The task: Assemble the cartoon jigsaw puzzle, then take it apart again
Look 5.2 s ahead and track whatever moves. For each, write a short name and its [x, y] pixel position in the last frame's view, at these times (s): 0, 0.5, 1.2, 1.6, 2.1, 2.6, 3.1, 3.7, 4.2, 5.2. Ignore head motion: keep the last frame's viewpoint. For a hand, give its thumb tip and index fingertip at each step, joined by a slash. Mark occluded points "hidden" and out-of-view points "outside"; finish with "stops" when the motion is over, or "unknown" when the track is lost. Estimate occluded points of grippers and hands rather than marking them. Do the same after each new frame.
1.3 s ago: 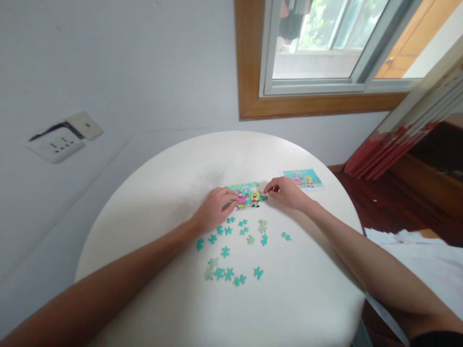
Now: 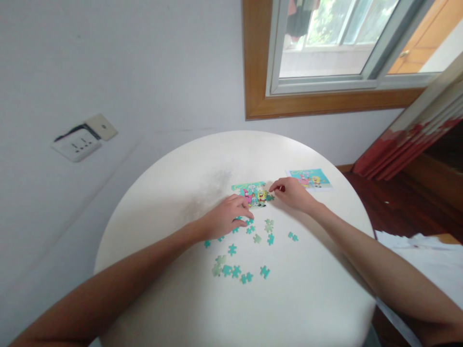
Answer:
teal jigsaw piece: [250, 222] [250, 223] [249, 209] [252, 208] [267, 184] [267, 189] [267, 187] [268, 191] stops
left hand: [247, 225]/[253, 222] [245, 226]/[251, 222] [250, 209]/[248, 210] [252, 209]/[250, 210] [249, 204]/[253, 203] [249, 202]/[253, 203] [249, 202]/[252, 203] [248, 201]/[252, 203] [246, 206]/[253, 199] [242, 204]/[243, 192]
right hand: [278, 192]/[269, 194] [278, 189]/[270, 190] [255, 205]/[254, 206] [251, 210]/[254, 208] [269, 186]/[267, 187] [271, 189]/[268, 190] [271, 188]/[269, 190] [275, 190]/[270, 191] [274, 192]/[270, 194] [275, 196]/[271, 195]

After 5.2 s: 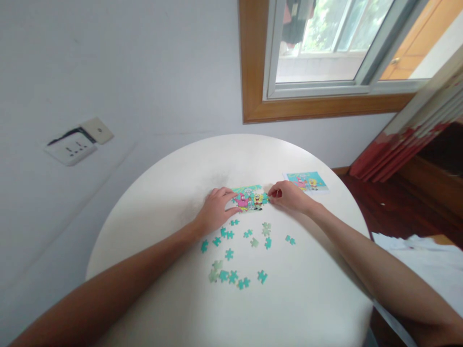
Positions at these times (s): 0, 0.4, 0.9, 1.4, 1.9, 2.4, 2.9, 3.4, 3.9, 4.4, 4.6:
pale green jigsaw piece: [267, 226] [267, 226] [267, 226] [267, 226] [267, 226] [267, 226] [267, 226] [267, 226] [267, 226] [268, 208] [272, 200]
left hand: [240, 208]/[240, 196] [238, 201]/[239, 191] [233, 197]/[234, 191] [235, 199]/[239, 198] [234, 209]/[235, 211] [235, 227]/[236, 230] [241, 231]/[241, 236] [239, 218]/[241, 222] stops
right hand: [273, 199]/[269, 198] [276, 194]/[270, 196] [276, 196]/[272, 198] [278, 190]/[271, 193] [279, 188]/[272, 187] [271, 191]/[266, 193] [272, 221]/[270, 228] [274, 212]/[269, 217] [277, 226]/[271, 228] [274, 212]/[275, 212] [278, 202]/[279, 202]

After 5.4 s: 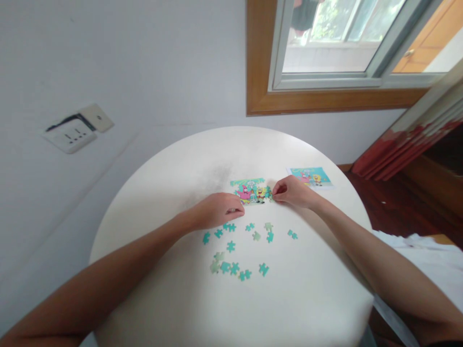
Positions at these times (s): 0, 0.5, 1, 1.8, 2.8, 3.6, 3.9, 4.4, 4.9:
pale green jigsaw piece: [215, 267] [215, 267] [215, 267] [215, 267] [218, 264] [247, 209] [248, 210] [251, 206] [253, 202]
left hand: [243, 213]/[242, 218] [243, 213]/[241, 217] [242, 206]/[241, 210] [222, 257]/[226, 254] [217, 261]/[219, 266] [245, 211]/[247, 208] [246, 212]/[247, 207] [247, 210]/[248, 204] [243, 212]/[244, 206]
right hand: [276, 199]/[275, 200] [278, 194]/[274, 197] [278, 190]/[271, 192] [274, 191]/[267, 193] [276, 186]/[270, 189] [255, 211]/[251, 211] [251, 214]/[251, 214] [256, 208]/[255, 204] [257, 197]/[256, 197]

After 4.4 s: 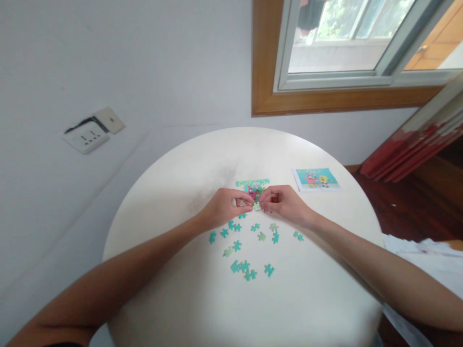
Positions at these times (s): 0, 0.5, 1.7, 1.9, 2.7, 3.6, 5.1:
pale green jigsaw piece: [257, 206] [259, 202] [249, 245] stops
pale green jigsaw piece: [273, 227] [273, 227] [275, 226] [273, 215] [272, 201] stops
left hand: [252, 210]/[253, 204] [248, 212]/[250, 206] [250, 211]/[247, 216] [252, 210]/[250, 215] [257, 221]/[265, 207] [256, 220]/[266, 206] [237, 186]/[245, 184]
right hand: [261, 208]/[261, 204] [263, 197]/[262, 197] [287, 225]/[277, 230] [283, 217]/[280, 223] [274, 198]/[273, 202] [278, 195]/[273, 197] [287, 193]/[275, 198]

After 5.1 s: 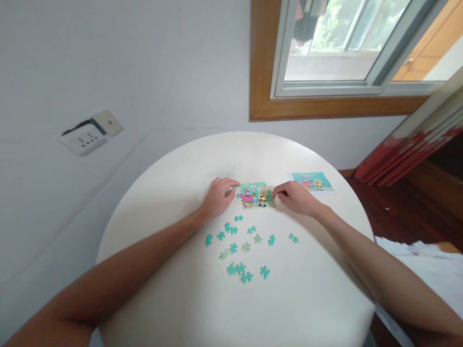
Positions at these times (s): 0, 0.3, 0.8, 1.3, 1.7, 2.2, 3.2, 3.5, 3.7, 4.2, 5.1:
left hand: [234, 189]/[241, 187] [232, 189]/[239, 186] [238, 193]/[238, 182] [248, 209]/[246, 183] [247, 211]/[247, 185] [246, 210]/[247, 186] [247, 212]/[247, 187] [248, 211]/[247, 186] [246, 201]/[245, 183] [235, 209]/[236, 209] [235, 222]/[234, 223]
right hand: [283, 196]/[271, 201] [283, 196]/[271, 199] [285, 188]/[275, 189] [284, 189]/[275, 188] [282, 191]/[274, 191] [277, 195]/[276, 203] [279, 196]/[275, 201] [280, 195]/[275, 199] [279, 193]/[273, 197] [278, 191]/[272, 193] [275, 193]/[271, 198]

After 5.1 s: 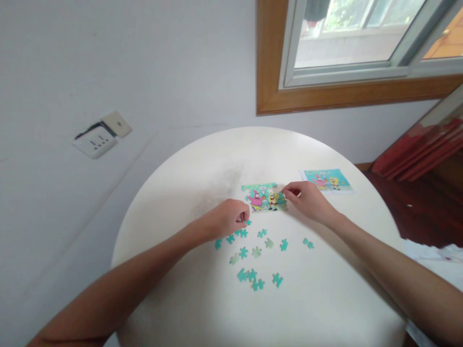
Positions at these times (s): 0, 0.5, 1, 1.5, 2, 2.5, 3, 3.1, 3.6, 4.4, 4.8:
teal jigsaw piece: [247, 222] [246, 203] [244, 208] [244, 209] [244, 210] [244, 210] [245, 210] [246, 210] [245, 210] stops
left hand: [244, 224]/[244, 225] [245, 204]/[246, 202] [244, 207]/[243, 208] [244, 207]/[243, 210] [243, 213]/[243, 208] [242, 214]/[243, 210] [243, 213]/[244, 209] [244, 212]/[244, 208] [243, 214]/[244, 209] [241, 214]/[241, 210] [240, 219]/[240, 215]

